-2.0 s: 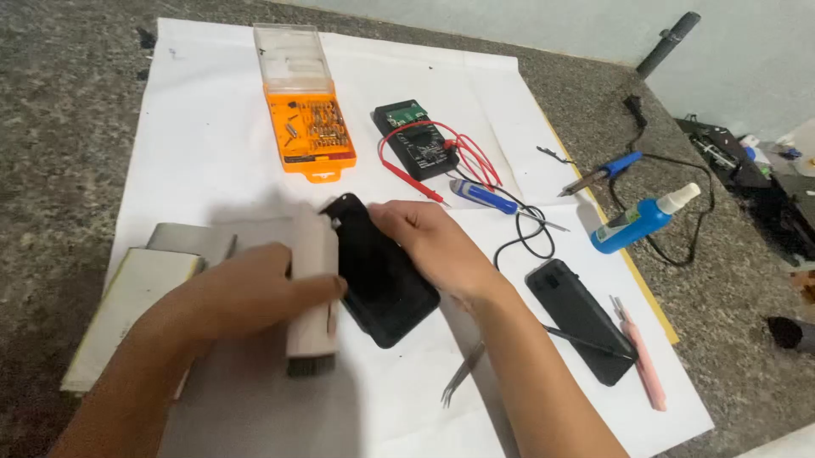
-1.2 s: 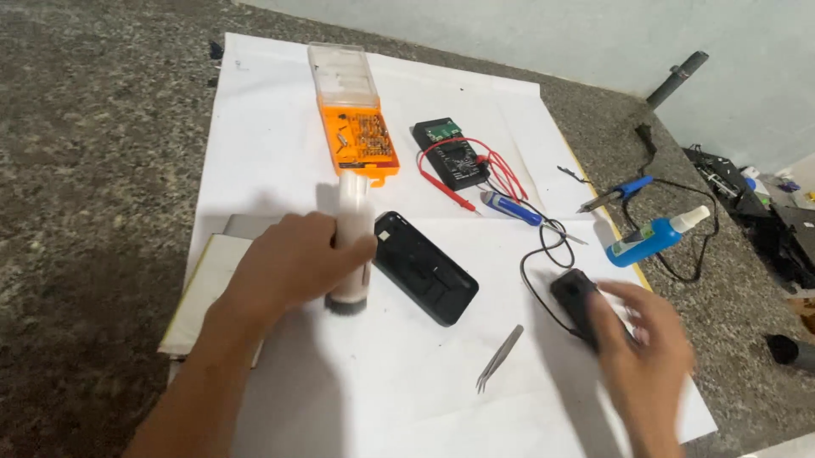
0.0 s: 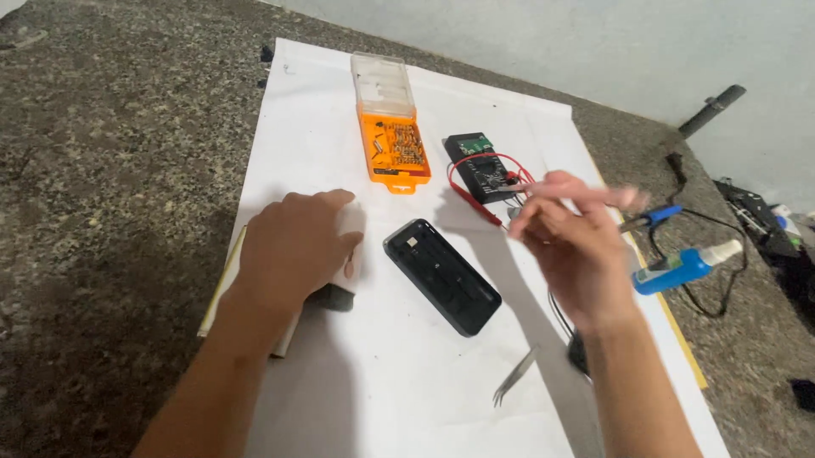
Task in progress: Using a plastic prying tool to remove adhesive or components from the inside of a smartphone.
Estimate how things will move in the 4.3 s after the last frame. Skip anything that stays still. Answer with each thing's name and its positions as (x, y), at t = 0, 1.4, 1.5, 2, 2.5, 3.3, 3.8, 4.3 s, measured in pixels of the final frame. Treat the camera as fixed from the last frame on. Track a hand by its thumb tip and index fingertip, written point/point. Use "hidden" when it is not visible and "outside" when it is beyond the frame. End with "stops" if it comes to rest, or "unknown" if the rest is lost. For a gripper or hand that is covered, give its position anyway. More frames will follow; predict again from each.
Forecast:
pink-handled prying tool: (573, 193) (484, 251) (483, 253) (484, 260) (488, 260) (494, 280) (500, 289) (504, 289)
left hand: (355, 239)/(348, 209) (460, 335)/(440, 214) (459, 333)/(439, 214) (459, 339)/(440, 214) (461, 340)/(440, 215) (459, 346)/(439, 211) stops
right hand: (543, 211)/(532, 197) (455, 259)/(450, 265) (454, 263)/(454, 270) (454, 269)/(460, 274) (457, 274)/(455, 278) (464, 280)/(468, 295) (473, 285)/(467, 298) (473, 288)/(469, 300)

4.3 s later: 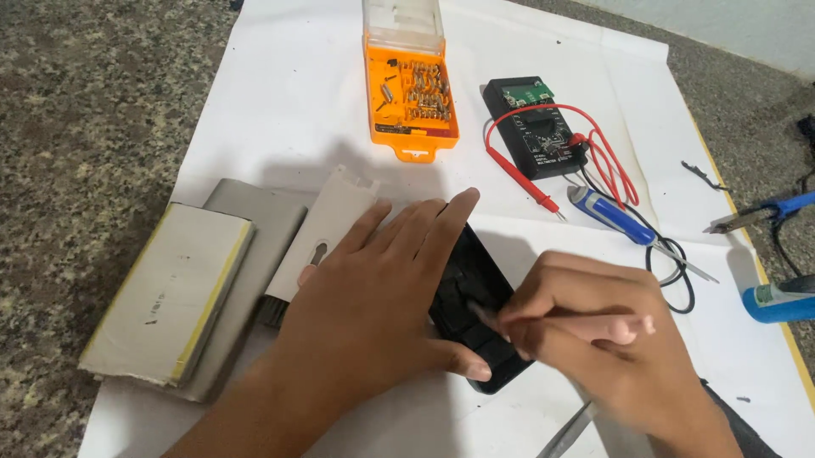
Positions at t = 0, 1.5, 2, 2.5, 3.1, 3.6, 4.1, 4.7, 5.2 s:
pink-handled prying tool: (567, 327) (588, 287) (597, 274) (615, 190) (592, 254) (603, 225) (589, 267) (542, 309) (534, 314)
left hand: (482, 387)/(470, 194) (488, 386)/(471, 197) (474, 382)/(437, 255) (462, 351)/(428, 269) (460, 347)/(436, 262) (459, 345)/(432, 262) (450, 349)/(442, 260) (457, 349)/(439, 262) (458, 346)/(435, 266)
right hand: (517, 320)/(508, 336) (546, 282)/(508, 280) (633, 294)/(543, 245) (633, 218)/(626, 165) (588, 226)/(612, 224) (588, 255)/(600, 249) (540, 255)/(550, 260) (504, 306)/(496, 309) (498, 308)/(484, 308)

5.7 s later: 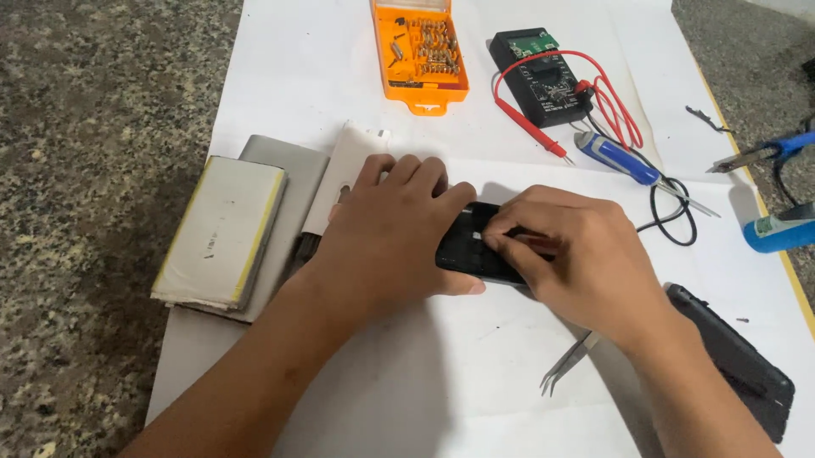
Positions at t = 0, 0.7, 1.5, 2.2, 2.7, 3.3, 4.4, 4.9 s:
pink-handled prying tool: (541, 242) (541, 236) (542, 243) (548, 234) (550, 233) (561, 228) (548, 222) (542, 220)
left hand: (475, 291)/(459, 212) (474, 289)/(458, 210) (469, 286)/(449, 212) (471, 285)/(456, 212) (471, 287)/(451, 209) (471, 291)/(452, 211) (492, 227)/(491, 224) (484, 223)/(471, 229)
right hand: (514, 244)/(496, 250) (514, 240)/(496, 246) (512, 246)/(499, 258) (510, 234)/(504, 237) (515, 235)/(504, 238) (513, 219)/(508, 221) (512, 228)/(521, 212) (513, 228)/(503, 205)

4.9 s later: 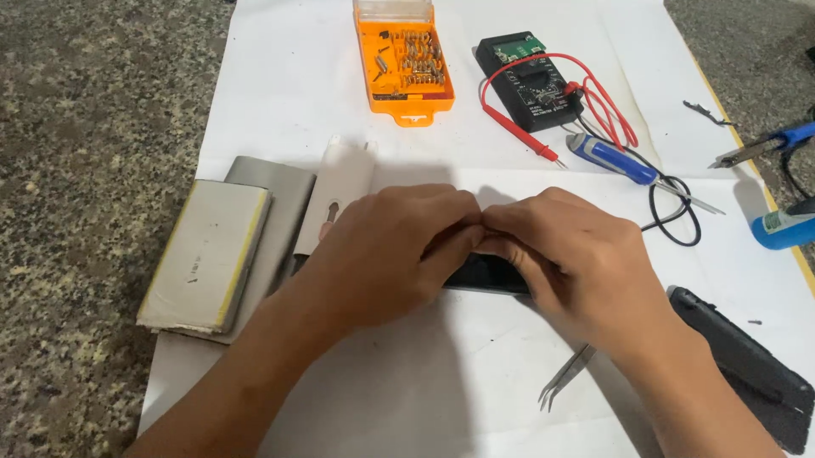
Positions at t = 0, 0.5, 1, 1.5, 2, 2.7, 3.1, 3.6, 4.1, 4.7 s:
black phone housing: (471, 263) (471, 263) (471, 263) (472, 252) (463, 247) stops
pink-handled prying tool: (528, 230) (529, 231) (532, 229) (536, 242) (529, 249) (525, 244) (526, 240) (519, 239) (525, 240) (532, 241)
left hand: (470, 235)/(458, 242) (473, 238)/(449, 268) (480, 192)/(447, 236) (466, 302)/(455, 216) (459, 291)/(449, 229) (457, 292)/(451, 223) (458, 293)/(451, 223) stops
right hand: (499, 240)/(487, 217) (510, 239)/(483, 228) (512, 238)/(474, 223) (494, 240)/(490, 243) (488, 249)/(485, 258) (489, 241)/(484, 252) (486, 239)/(481, 237) (480, 234)/(484, 237) (497, 248)/(484, 245) (504, 247)/(493, 262)

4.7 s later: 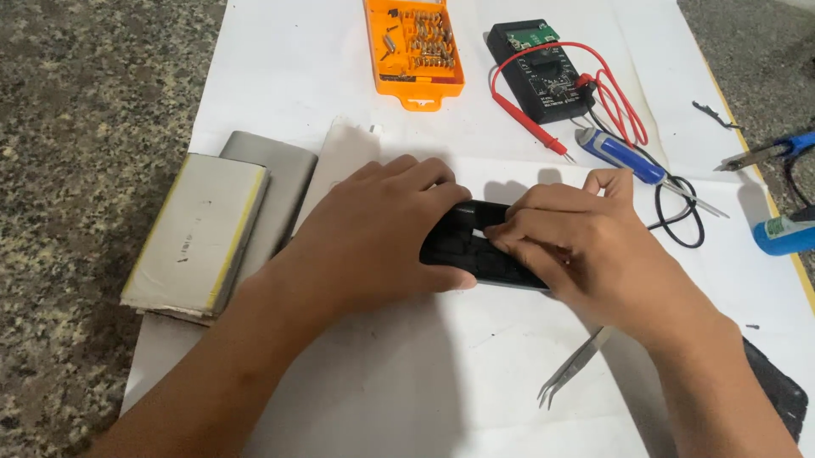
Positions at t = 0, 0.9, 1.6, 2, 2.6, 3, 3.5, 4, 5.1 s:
pink-handled prying tool: (541, 235) (548, 240) (555, 237) (558, 239) (552, 235) (551, 226) (598, 181) (555, 239) (553, 249)
right hand: (512, 241)/(500, 256) (514, 239)/(500, 257) (535, 236)/(488, 237) (535, 242)/(491, 244) (510, 244)/(483, 232) (523, 242)/(479, 226) (560, 177)/(555, 169) (510, 234)/(505, 232) (514, 247)/(504, 252)

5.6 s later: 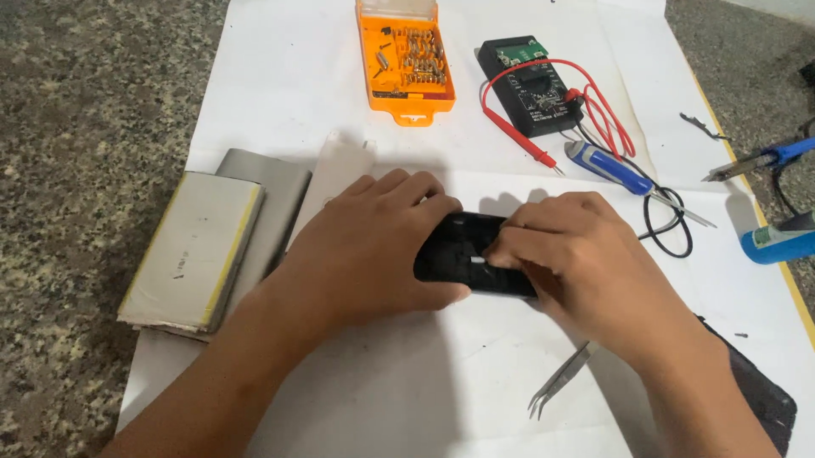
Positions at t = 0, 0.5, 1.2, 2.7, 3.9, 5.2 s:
pink-handled prying tool: (544, 261) (552, 225) (540, 246) (541, 230) (533, 235) (548, 245)
right hand: (520, 262)/(497, 260) (512, 225)/(507, 216) (496, 233)/(497, 250) (486, 233)/(486, 239) (482, 234)/(481, 244) (499, 239)/(498, 253)

